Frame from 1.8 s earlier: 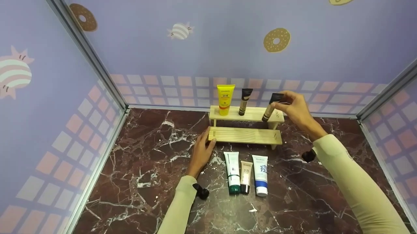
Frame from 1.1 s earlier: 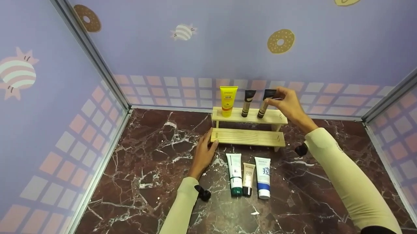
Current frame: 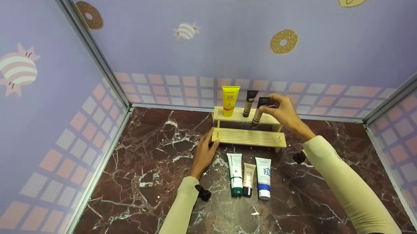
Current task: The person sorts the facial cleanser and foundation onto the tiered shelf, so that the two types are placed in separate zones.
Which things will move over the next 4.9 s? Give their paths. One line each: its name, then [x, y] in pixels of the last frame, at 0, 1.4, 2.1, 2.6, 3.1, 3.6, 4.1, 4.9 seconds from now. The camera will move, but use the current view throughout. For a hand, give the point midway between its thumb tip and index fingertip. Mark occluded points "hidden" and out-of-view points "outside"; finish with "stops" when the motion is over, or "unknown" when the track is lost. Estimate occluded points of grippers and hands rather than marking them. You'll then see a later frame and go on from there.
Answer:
small brown foundation tube with black top: [260, 111] [226, 126] stops
small brown foundation tube with black top: [249, 103] [249, 103] [249, 103] [249, 103] [249, 103] [247, 111] [243, 122] [241, 128]
right hand: [257, 104] [222, 118] [222, 119] [246, 106] [247, 99] [244, 109] [240, 120] [239, 126]

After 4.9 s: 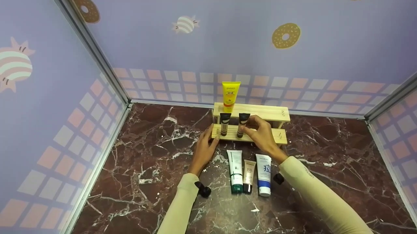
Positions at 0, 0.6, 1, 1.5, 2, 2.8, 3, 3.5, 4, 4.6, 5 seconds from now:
white and blue cleanser tube: [264, 175] [264, 175] [264, 175] [264, 175] [264, 175] [263, 175] [264, 175] [277, 156] [282, 130] [272, 109] [264, 101]
right hand: [240, 123] [240, 124] [245, 125] [257, 141] [265, 158] [261, 165] [263, 167] [276, 151] [280, 127] [271, 107] [263, 98]

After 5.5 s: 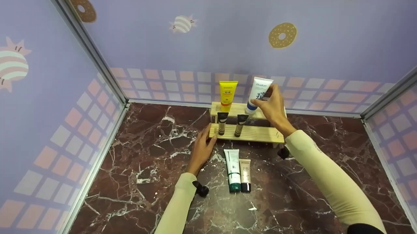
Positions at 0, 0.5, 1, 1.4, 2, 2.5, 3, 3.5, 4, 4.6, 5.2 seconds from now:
right hand: [255, 93] [251, 94] [251, 95] [258, 106] [256, 126] [247, 141] [239, 151] [232, 156] [228, 155] stops

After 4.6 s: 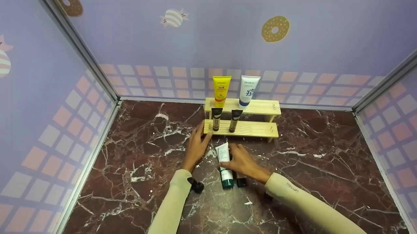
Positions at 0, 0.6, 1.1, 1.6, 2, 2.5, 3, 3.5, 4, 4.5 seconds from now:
white cleanser tube with green cap: [225, 166] [226, 162] [231, 158] [243, 155] [258, 149] [269, 139] [273, 128] [277, 115] [280, 103] [277, 97]
right hand: [221, 152] [222, 153] [229, 149] [241, 146] [256, 142] [268, 133] [271, 122] [275, 111] [277, 99] [274, 93]

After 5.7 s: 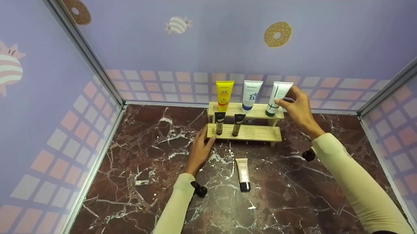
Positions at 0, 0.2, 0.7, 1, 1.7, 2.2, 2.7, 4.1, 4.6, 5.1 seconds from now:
right hand: [275, 94] [277, 94] [287, 104] [285, 116] [270, 135] [261, 143] [251, 152] [240, 163] [245, 164] [250, 159]

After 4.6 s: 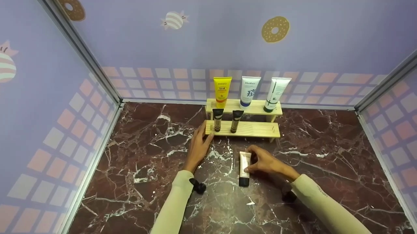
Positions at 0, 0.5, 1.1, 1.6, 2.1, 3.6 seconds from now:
beige BB cream tube with black cap: [244, 168] [248, 166] [256, 157] [262, 143] [266, 128] [257, 121]
right hand: [243, 160] [248, 156] [258, 147] [264, 134] [266, 121] [256, 114]

